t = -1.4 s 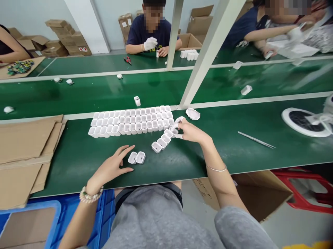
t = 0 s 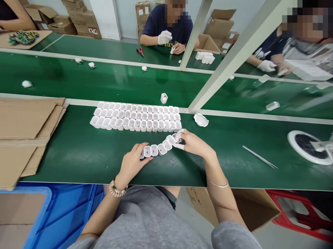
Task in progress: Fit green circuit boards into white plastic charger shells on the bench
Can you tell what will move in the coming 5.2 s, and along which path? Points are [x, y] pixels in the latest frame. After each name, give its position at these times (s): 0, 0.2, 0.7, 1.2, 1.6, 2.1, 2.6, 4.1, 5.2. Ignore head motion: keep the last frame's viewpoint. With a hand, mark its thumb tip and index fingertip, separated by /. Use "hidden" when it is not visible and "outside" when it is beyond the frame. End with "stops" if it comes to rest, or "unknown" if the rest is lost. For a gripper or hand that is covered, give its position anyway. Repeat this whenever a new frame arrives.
white plastic charger shell: [177, 136] [175, 140] [176, 141] [170, 143] [164, 138] [161, 140] [163, 143] [116, 145] [116, 148]
white plastic charger shell: [174, 138] [170, 143] [170, 143] [165, 146] [158, 143] [153, 142] [157, 145] [121, 149] [123, 149]
white plastic charger shell: [171, 140] [166, 147] [166, 147] [159, 149] [153, 148] [150, 147] [153, 148] [129, 150] [130, 150]
white plastic charger shell: [165, 147] [160, 151] [160, 151] [153, 151] [148, 152] [144, 152] [148, 151] [135, 152] [138, 152]
white plastic charger shell: [155, 150] [152, 152] [152, 152] [146, 152] [141, 154] [139, 156] [141, 155] [142, 155] [144, 154]
white plastic charger shell: [147, 151] [145, 153] [145, 152] [138, 154] [134, 158] [133, 161] [133, 161] [133, 161] [150, 155]
white plastic charger shell: [142, 154] [138, 154] [138, 154] [132, 156] [128, 162] [127, 167] [129, 164] [156, 165] [157, 157]
left hand: [150, 156]/[148, 145] [147, 159]/[145, 146] [146, 159]/[146, 149] [141, 158]/[140, 150] [136, 164]/[134, 152] [120, 159]/[125, 146] [167, 140]/[167, 141] [119, 154]/[119, 139] [124, 154]/[127, 147]
right hand: [175, 144]/[179, 144] [174, 148]/[173, 137] [171, 150]/[168, 139] [161, 154]/[162, 142] [155, 156]/[153, 138] [139, 174]/[137, 153] [127, 171]/[118, 162] [155, 169]/[153, 153] [148, 161]/[147, 146]

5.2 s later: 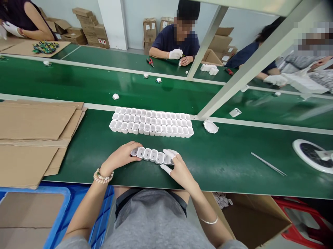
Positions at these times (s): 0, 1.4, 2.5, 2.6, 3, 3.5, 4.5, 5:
white plastic charger shell: [134, 151] [138, 150] [136, 150] [134, 147] [134, 131] [150, 120] [155, 116] [161, 116]
white plastic charger shell: [154, 156] [157, 149] stops
white plastic charger shell: [160, 158] [164, 149] stops
white plastic charger shell: [167, 159] [169, 149] stops
white plastic charger shell: [172, 161] hidden [176, 148] [176, 148] [176, 148] [176, 148] hidden hidden
green circuit board with white cap: [116, 97] [116, 97] [141, 100] [141, 100] [159, 109] [196, 120] [179, 118] [179, 116]
left hand: [142, 157]/[144, 150] [148, 154]/[147, 144] [141, 155]/[138, 148] [141, 153]/[137, 146] [141, 140]/[141, 123] [143, 114]/[157, 116] [149, 99]/[160, 110] [162, 98]/[167, 111]
right hand: [164, 164]/[163, 150] [161, 156]/[161, 142] [139, 100]/[140, 98] [140, 101]/[142, 99] [161, 121]/[160, 101] [175, 136]/[186, 109] [171, 130]/[182, 102] [169, 128]/[183, 91]

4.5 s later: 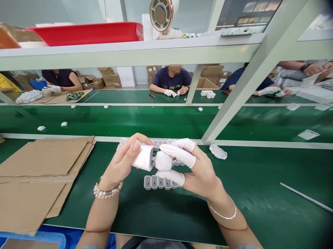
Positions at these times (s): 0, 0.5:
white plastic charger shell: [143, 157] [150, 155]
left hand: [137, 143]/[150, 148] [149, 140]/[158, 148]
right hand: [161, 169]/[161, 147] [160, 166]/[164, 136]

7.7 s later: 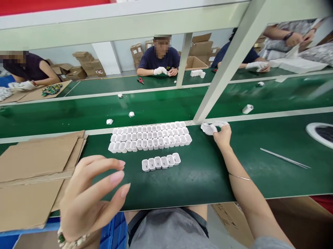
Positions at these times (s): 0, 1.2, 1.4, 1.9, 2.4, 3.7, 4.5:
white plastic charger shell: [145, 165] [144, 168] [134, 163] [131, 143] [147, 140] [150, 137] [153, 126]
green circuit board with white cap: [132, 114] [136, 116] [136, 115] [171, 132] [164, 140] [159, 135] [157, 123]
left hand: [119, 180]/[119, 173] [145, 174]/[143, 165] [137, 169]/[134, 159] [140, 135]/[138, 123] [152, 133]/[150, 127] [150, 134]/[151, 129] [156, 132]/[152, 114]
right hand: [213, 126]/[212, 126] [138, 113]/[139, 111] [142, 117]/[142, 112] [165, 144]/[165, 122] [163, 148]/[161, 128] [157, 148]/[163, 127] [158, 129]/[157, 120]

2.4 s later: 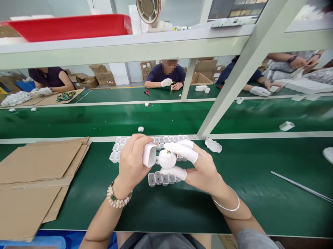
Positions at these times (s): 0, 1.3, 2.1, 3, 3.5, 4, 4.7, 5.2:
white plastic charger shell: [149, 155] [153, 152] [156, 141] [202, 128] stops
white plastic charger shell: [151, 179] [151, 179] [151, 179] [151, 179] [152, 179] [145, 179] [153, 147] [153, 153]
green circuit board with white cap: [166, 158] [162, 152] [160, 142] hidden hidden hidden hidden hidden
green circuit board with white cap: [141, 129] [141, 129] [141, 129] [141, 129] [193, 131] [193, 132] [178, 147] [170, 156]
left hand: [154, 148]/[153, 143] [152, 148]/[154, 144] [158, 146]/[155, 128] [151, 191]/[148, 176] [152, 189]/[147, 173] [149, 184]/[142, 175] [152, 157]/[155, 136] [144, 135]/[155, 145]
right hand: [165, 166]/[164, 147] [158, 165]/[166, 145] [160, 144]/[160, 135] [178, 130]/[175, 125] [178, 129]/[180, 127] [183, 128]/[183, 124] [182, 158]/[192, 139] [179, 166]/[181, 148]

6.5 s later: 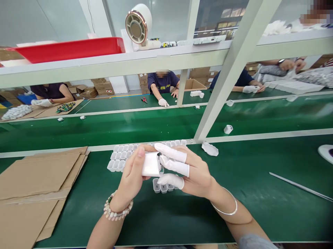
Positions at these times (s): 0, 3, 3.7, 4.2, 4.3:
white plastic charger shell: [151, 165] [192, 131] hidden hidden hidden
right hand: [161, 179]/[160, 161] [181, 144]/[178, 142] [181, 144]/[178, 141] [188, 148]/[185, 143] [188, 149]/[184, 143]

